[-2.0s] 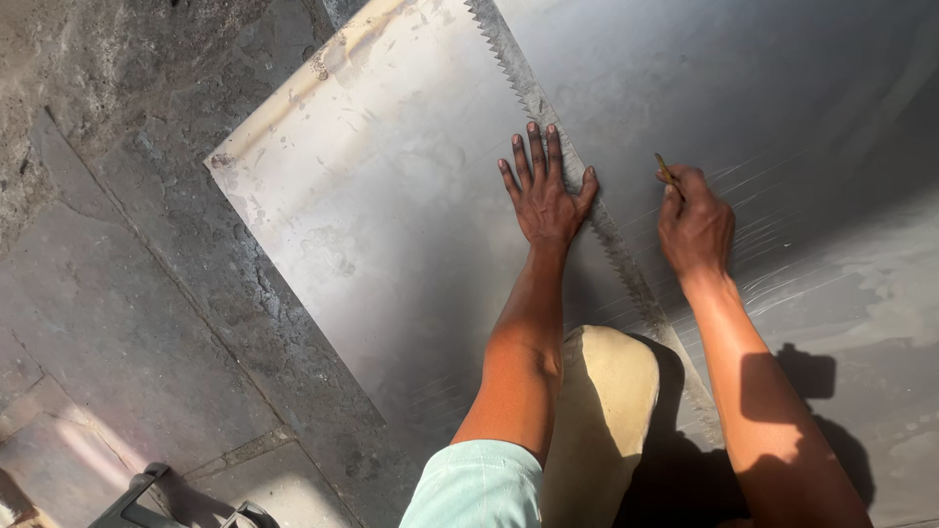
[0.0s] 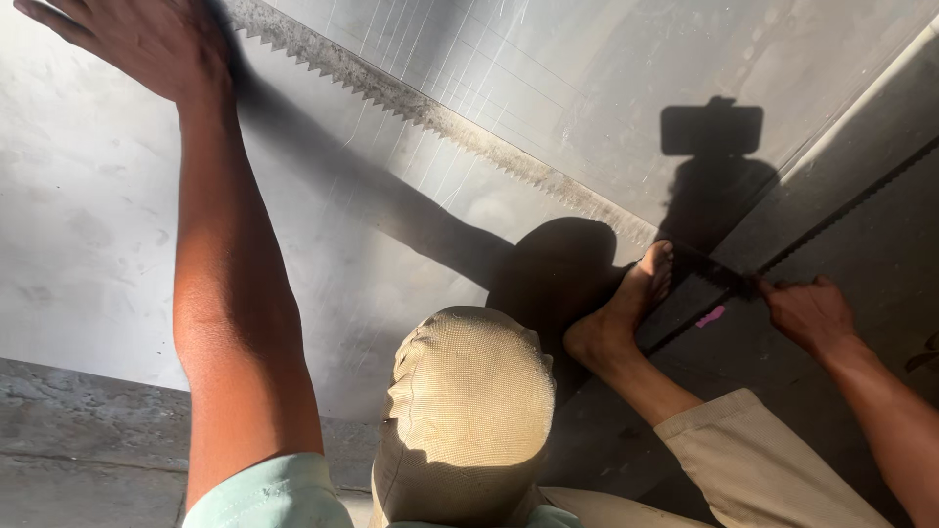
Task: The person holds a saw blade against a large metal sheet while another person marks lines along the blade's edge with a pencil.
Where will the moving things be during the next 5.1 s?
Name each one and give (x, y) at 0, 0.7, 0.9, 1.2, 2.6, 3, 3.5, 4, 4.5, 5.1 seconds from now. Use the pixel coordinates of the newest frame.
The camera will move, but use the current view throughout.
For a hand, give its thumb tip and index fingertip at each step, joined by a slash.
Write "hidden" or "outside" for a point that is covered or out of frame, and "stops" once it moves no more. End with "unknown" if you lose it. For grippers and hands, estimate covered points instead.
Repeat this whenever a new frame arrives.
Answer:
long toothed steel saw blade: (352, 73) (332, 56) (331, 59) (333, 64) (352, 54) (351, 58) (339, 67) (316, 106) (316, 107) (345, 110)
small yellow marking pencil: hidden (618, 220) (615, 222) (613, 226) (626, 223) (621, 226) (630, 169) outside hidden hidden
right hand: (773, 286)/(746, 262) (602, 212)/(632, 199) (602, 211)/(630, 197) (604, 216)/(628, 204) (615, 215)/(641, 203) (609, 215)/(632, 207) (613, 169)/(628, 157) outside outside (533, 182)/(492, 157)

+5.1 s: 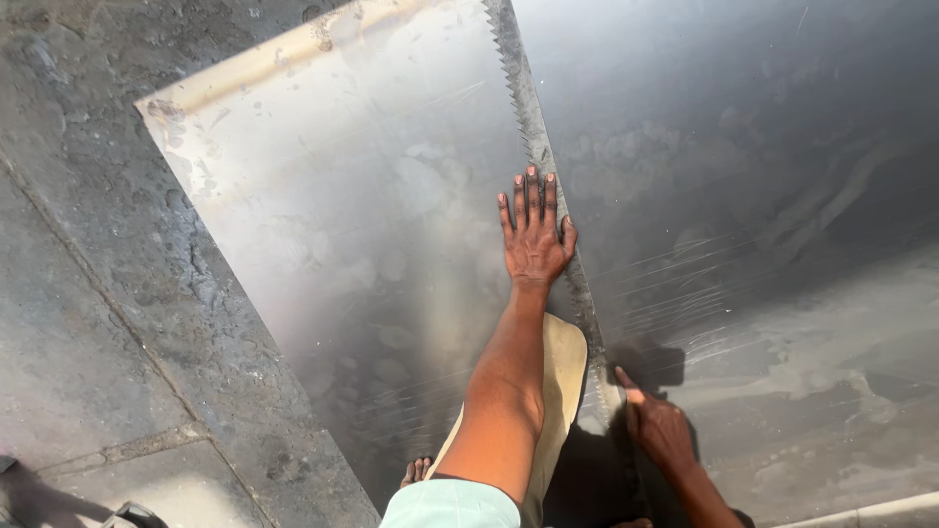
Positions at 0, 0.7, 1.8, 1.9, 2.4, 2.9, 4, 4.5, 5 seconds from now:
long toothed steel saw blade: (572, 271) (551, 240) (552, 217) (576, 237) (601, 255) (596, 219) (626, 253) (618, 249) (593, 243)
small yellow marking pencil: hidden hidden hidden hidden (651, 452) (658, 431) (658, 442) (656, 439) (705, 302)
left hand: (565, 220)/(548, 176) (542, 207)/(521, 165) unknown
right hand: (632, 392)/(619, 357) (503, 35)/outside outside/(709, 527) outside (645, 439)/(675, 446) (642, 429)/(667, 436) (651, 426)/(678, 437) (649, 424)/(676, 434) (696, 315)/(707, 301)

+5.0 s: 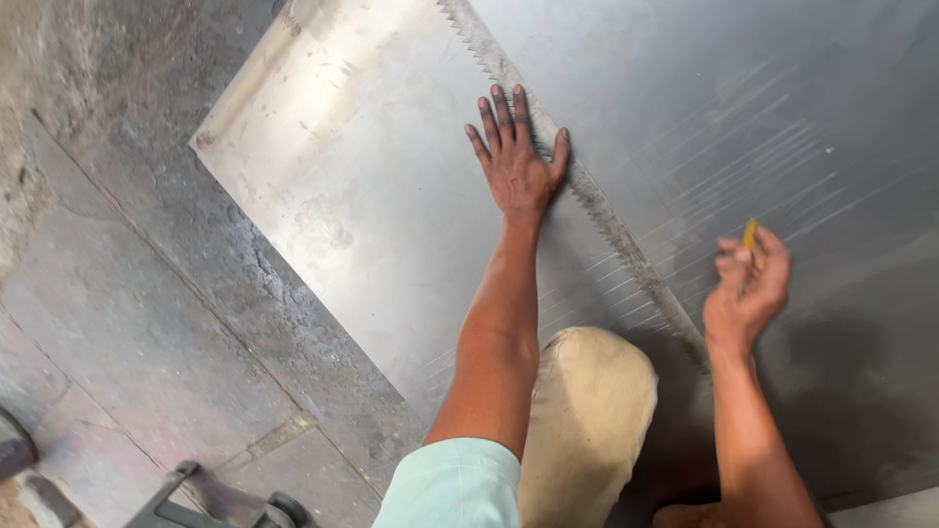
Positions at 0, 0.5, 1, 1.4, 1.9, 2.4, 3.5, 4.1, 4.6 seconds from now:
long toothed steel saw blade: (594, 202) (554, 203) (546, 210) (557, 223) (551, 219) (546, 206) (680, 204) (672, 200) (605, 197)
small yellow marking pencil: (750, 235) outside outside (490, 16) (494, 38) hidden hidden (818, 453) (766, 453)
left hand: (563, 131)/(515, 86) (542, 167)/(504, 128) (549, 193)/(516, 158) (540, 187)/(511, 152) (539, 186)/(507, 149) (531, 169)/(502, 131) (594, 51)/(554, 32) (599, 75)/(537, 28) (561, 99)/(508, 62)
right hand: (742, 253)/(755, 235) outside (444, 0)/outside (590, 230)/(566, 199) (512, 61)/(495, 31) (541, 151)/(521, 123) outside (803, 439)/(857, 443) (749, 438)/(791, 446)

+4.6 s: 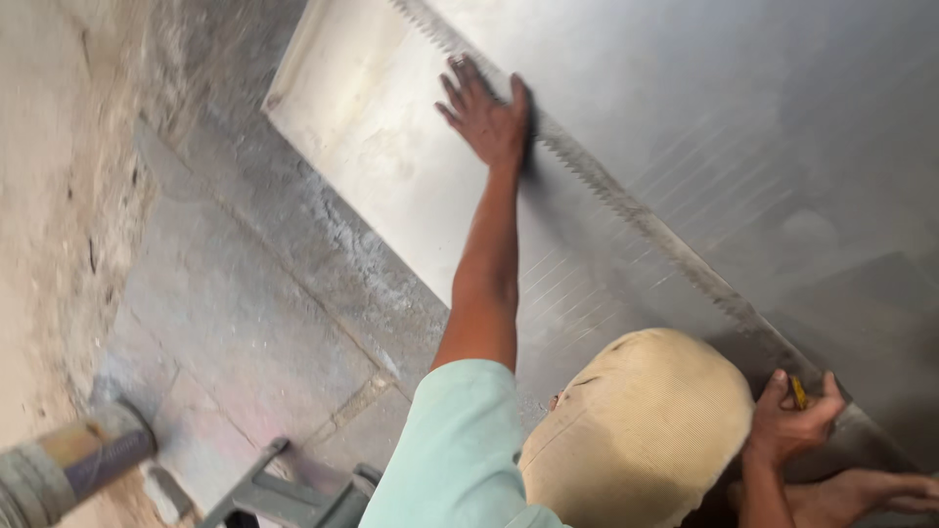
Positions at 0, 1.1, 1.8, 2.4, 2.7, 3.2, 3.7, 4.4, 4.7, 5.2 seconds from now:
long toothed steel saw blade: (575, 158) (605, 163) (605, 166) (600, 164) (597, 164) (548, 160) (510, 169) stops
small yellow marking pencil: (798, 392) (821, 406) (817, 414) (809, 406) (805, 408) (734, 176) outside (424, 23) (431, 34) (443, 53)
left hand: (516, 78)/(462, 57) (520, 75)/(473, 38) (521, 76)/(475, 36) (531, 76)/(480, 40) (540, 75)/(485, 44) (514, 104)/(466, 74) (503, 144)/(470, 118) (506, 152)/(478, 130) (488, 142)/(466, 116) (485, 142)/(456, 117)
right hand: (777, 379)/(824, 380) (806, 385)/(857, 390) (803, 392)/(855, 398) (797, 385)/(843, 392) (791, 388)/(835, 394) (725, 187)/(731, 174) (422, 5)/outside (403, 22)/(375, 4) (553, 199)/(526, 165) (454, 62)/(435, 36)

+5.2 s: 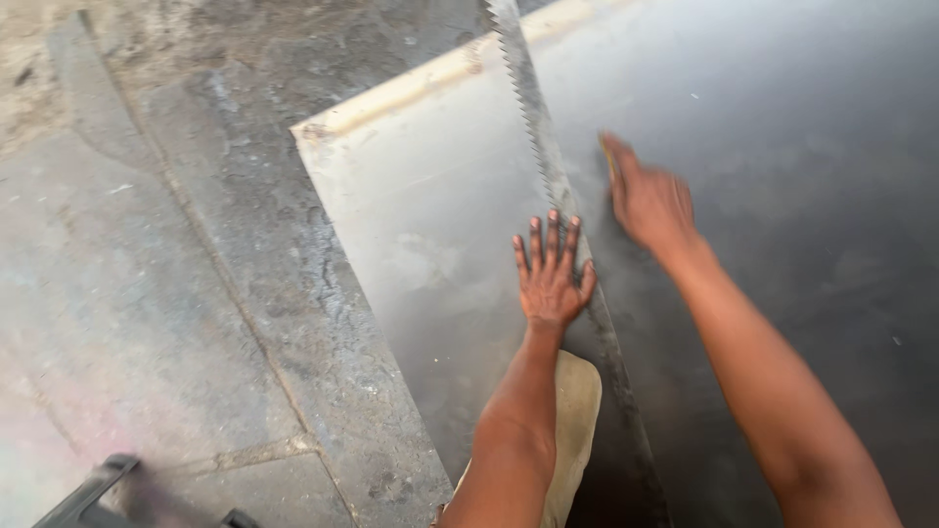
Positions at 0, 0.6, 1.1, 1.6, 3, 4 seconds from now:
long toothed steel saw blade: (599, 312) (601, 286) (655, 283) (686, 307) (685, 271) (696, 320)
small yellow marking pencil: (609, 158) hidden hidden hidden (703, 499) (708, 518)
left hand: (589, 261)/(575, 218) (593, 231)/(582, 186) (657, 216)/(649, 172) (663, 162)/(637, 108) (700, 195)/(675, 132) (685, 190)/(657, 118)
right hand: (614, 176)/(613, 136) (633, 332)/(620, 292) (698, 351)/(681, 315) outside (698, 493)/(722, 501) (710, 506)/(736, 518)

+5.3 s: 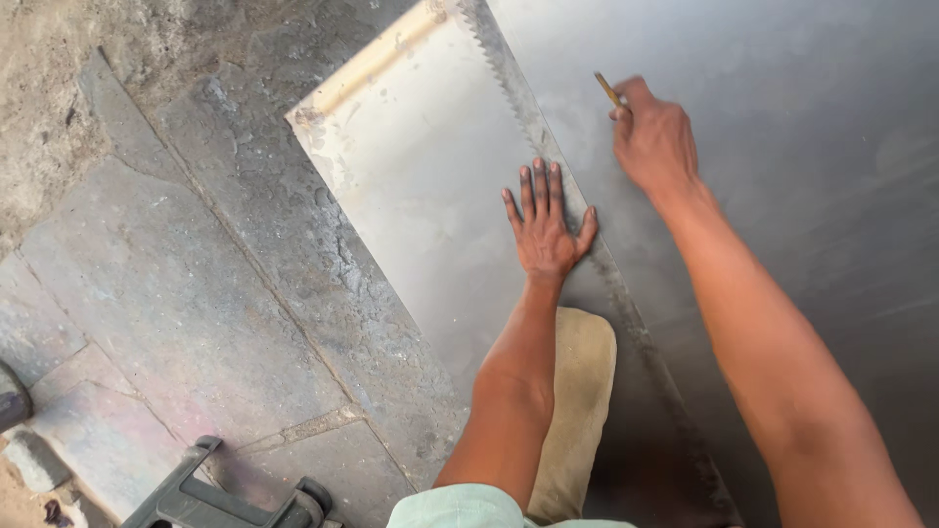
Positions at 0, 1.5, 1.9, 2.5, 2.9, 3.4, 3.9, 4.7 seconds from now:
long toothed steel saw blade: (606, 267) (659, 262) (688, 253) (707, 298) (713, 298) (709, 300) (696, 276) (638, 231)
small yellow marking pencil: (612, 92) hidden hidden (787, 523) (792, 514) (790, 511) (845, 485) outside
left hand: (591, 208)/(551, 164) (639, 195)/(608, 153) (620, 131)/(590, 82) (665, 170)/(615, 107) (667, 170)/(618, 106) (664, 171)/(616, 110) (672, 189)/(637, 145) (626, 175)/(593, 130)
right hand: (622, 109)/(619, 92) (700, 303)/(682, 266) outside (777, 504)/(813, 514) (788, 499)/(817, 507) (786, 497)/(813, 504) (824, 473)/(841, 467) outside

